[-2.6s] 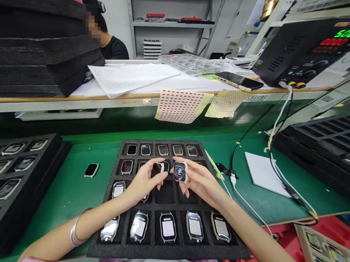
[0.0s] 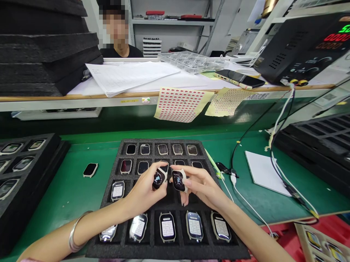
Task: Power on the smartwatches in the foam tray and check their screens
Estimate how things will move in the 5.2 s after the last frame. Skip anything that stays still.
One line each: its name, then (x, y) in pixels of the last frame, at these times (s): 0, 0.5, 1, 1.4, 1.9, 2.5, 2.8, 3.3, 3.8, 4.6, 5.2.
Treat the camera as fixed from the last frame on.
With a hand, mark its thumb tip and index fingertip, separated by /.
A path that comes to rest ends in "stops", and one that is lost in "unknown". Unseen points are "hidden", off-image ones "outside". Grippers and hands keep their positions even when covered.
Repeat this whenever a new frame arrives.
black foam tray: (165, 199) (165, 199) (165, 199) (165, 199) (165, 199) (165, 199) (164, 200) (160, 206) stops
silver smartwatch: (159, 178) (161, 175) (162, 176) (162, 177) (164, 180) (165, 193) (158, 215) stops
silver smartwatch: (179, 180) (181, 176) (182, 177) (186, 180) (191, 214) stops
silver smartwatch: (197, 165) (197, 165) (197, 165) (197, 165) (197, 165) (198, 167) (201, 166) (209, 182) (182, 159) (165, 167) (164, 167)
silver smartwatch: (126, 167) (126, 167) (126, 167) (126, 167) (126, 167) (126, 167) (126, 167) (119, 183) (120, 176) (146, 166) (147, 169)
left hand: (166, 181)/(167, 163) (162, 176)/(166, 163) (163, 177)/(168, 164) (164, 180)/(168, 166) (171, 182)/(170, 171) (176, 204)/(174, 180) (135, 153)/(132, 143) (119, 177)/(118, 173) (125, 173)/(127, 172) (153, 169)/(153, 156) (152, 171)/(154, 158)
right hand: (183, 180)/(171, 166) (183, 176)/(175, 159) (182, 175)/(175, 159) (184, 191)/(179, 164) (200, 171)/(196, 166) (195, 167)/(196, 162) (198, 166)/(201, 164) (210, 177)/(207, 175) (191, 156)/(183, 143) (174, 168)/(163, 154) (171, 168)/(162, 155)

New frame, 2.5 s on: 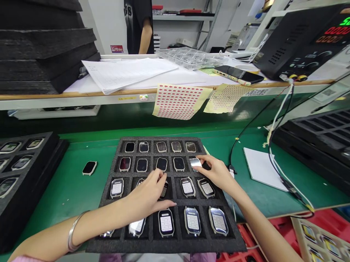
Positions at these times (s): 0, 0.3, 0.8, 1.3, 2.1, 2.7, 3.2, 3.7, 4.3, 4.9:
black foam tray: (164, 195) (163, 197) (158, 201) stops
silver smartwatch: (164, 189) (157, 210) stops
silver smartwatch: (196, 163) (199, 163) (206, 178) (176, 156) (160, 163) (159, 163) (160, 165) (159, 166) (159, 164) (163, 165)
silver smartwatch: (125, 164) (125, 164) (116, 180) (117, 174) (143, 163) (144, 166) (146, 167) (146, 168) (144, 163) (147, 166)
left hand: (174, 200)/(172, 176) (134, 150)/(131, 141) (117, 174)/(117, 171) (123, 171)/(125, 170) (152, 166)/(152, 154) (150, 168)/(153, 155) (152, 172)/(154, 158) (152, 172)/(154, 159) (152, 169)/(150, 153) (150, 169)/(154, 155)
right hand: (194, 164)/(195, 159) (196, 162)/(199, 161) (208, 173)/(205, 171) (189, 152)/(181, 140) (172, 164)/(161, 151) (169, 164)/(160, 152) (169, 168)/(159, 155) (168, 167)/(158, 155) (170, 165)/(160, 152) (169, 165)/(162, 150)

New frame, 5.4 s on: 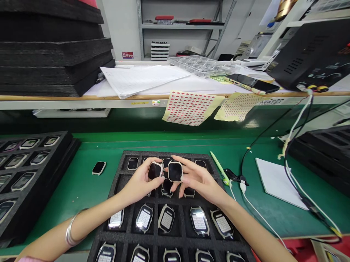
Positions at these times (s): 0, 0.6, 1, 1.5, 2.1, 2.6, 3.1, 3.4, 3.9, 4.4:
silver smartwatch: (175, 172) (176, 175) (177, 177) (177, 177) (178, 176) (177, 176) (179, 175) (179, 176) (189, 184) (208, 189)
silver smartwatch: (155, 171) (157, 175) (157, 176) (156, 176) (156, 174) (156, 172) (158, 172) (159, 174) (158, 175) (155, 178)
right hand: (181, 178)/(172, 156) (181, 179)/(170, 163) (181, 180)/(170, 167) (180, 181)/(170, 168) (180, 179)/(170, 164) (182, 176)/(170, 163) (180, 174)/(171, 158) (179, 173)/(171, 159) (189, 195)/(182, 168) (208, 191)/(199, 177)

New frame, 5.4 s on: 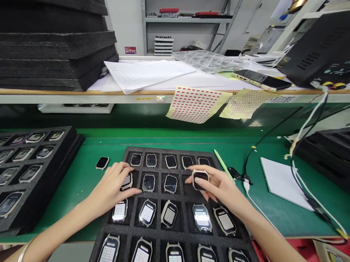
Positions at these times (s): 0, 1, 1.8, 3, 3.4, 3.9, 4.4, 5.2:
silver smartwatch: (200, 180) (182, 168) (181, 174) (184, 175) (182, 173) (183, 171) (186, 172) (194, 184)
silver smartwatch: (148, 183) (160, 169) (162, 173) (161, 172) (161, 171) (162, 170) (164, 172) (160, 175)
left hand: (138, 186)/(136, 172) (169, 172)/(168, 160) (167, 177)/(170, 161) (165, 177)/(170, 160) (166, 175)/(169, 160) (166, 176)/(167, 158) (166, 175)/(170, 162) (165, 173)/(167, 164)
right hand: (195, 176)/(190, 168) (186, 166)/(175, 153) (183, 174)/(172, 158) (186, 174)/(174, 159) (186, 174)/(174, 158) (186, 171)/(177, 155) (185, 171)/(177, 156) (196, 193)/(188, 172)

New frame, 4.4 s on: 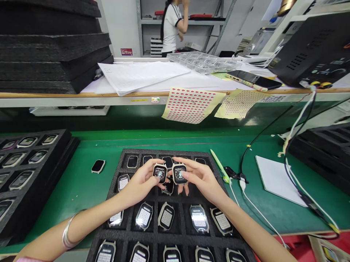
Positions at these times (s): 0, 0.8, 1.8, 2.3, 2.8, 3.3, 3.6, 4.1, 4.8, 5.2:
silver smartwatch: (180, 173) (190, 185) (186, 189) stops
silver smartwatch: (160, 173) (156, 177) (148, 169) (148, 173) (148, 175) (149, 176) (149, 177) (149, 177) (151, 172) (153, 173)
silver smartwatch: (168, 187) (168, 187) (167, 163) (167, 174) (167, 177) (167, 180) (167, 179) (168, 179) (171, 172) (172, 173)
left hand: (161, 176)/(165, 163) (161, 175)/(163, 165) (156, 172)/(155, 157) (157, 176)/(157, 162) (155, 179)/(158, 168) (156, 181)/(158, 169) (156, 181)/(158, 169) (156, 180)/(158, 169) (155, 176)/(157, 159) (154, 174)/(159, 162)
right hand: (180, 171)/(173, 157) (192, 193)/(184, 172) (170, 163)/(164, 150) (172, 171)/(161, 161) (171, 178)/(161, 166) (172, 181)/(160, 168) (171, 180)/(160, 167) (172, 180)/(161, 166) (174, 171)/(164, 158) (174, 172)/(167, 156)

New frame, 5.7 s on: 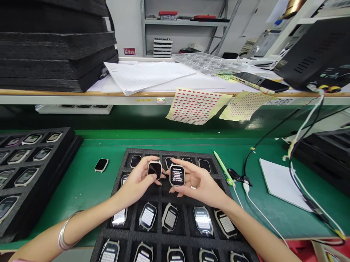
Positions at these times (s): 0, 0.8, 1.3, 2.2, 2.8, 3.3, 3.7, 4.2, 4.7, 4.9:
silver smartwatch: (155, 170) (155, 174) (155, 175) (155, 179) (155, 179) (155, 178) (156, 177) (156, 171) (158, 172) (159, 173)
silver smartwatch: (177, 175) (173, 188) stops
silver smartwatch: (205, 166) (205, 163) (173, 167) (176, 178) (177, 179) (177, 178) (179, 177) (177, 173) (180, 172) (180, 172)
left hand: (158, 173)/(160, 159) (163, 179)/(163, 165) (162, 178)/(163, 162) (162, 182)/(165, 170) (162, 182)/(166, 169) (161, 181)/(165, 168) (161, 181)/(165, 168) (160, 176)/(162, 159) (160, 174)/(164, 159) (160, 174)/(165, 160)
right hand: (174, 188)/(169, 161) (201, 161)/(203, 159) (179, 167)/(170, 154) (182, 177)/(170, 163) (182, 179)/(169, 165) (182, 178)/(170, 164) (183, 177)/(170, 163) (181, 172)/(170, 159) (180, 170)/(173, 155) (180, 170)/(173, 155)

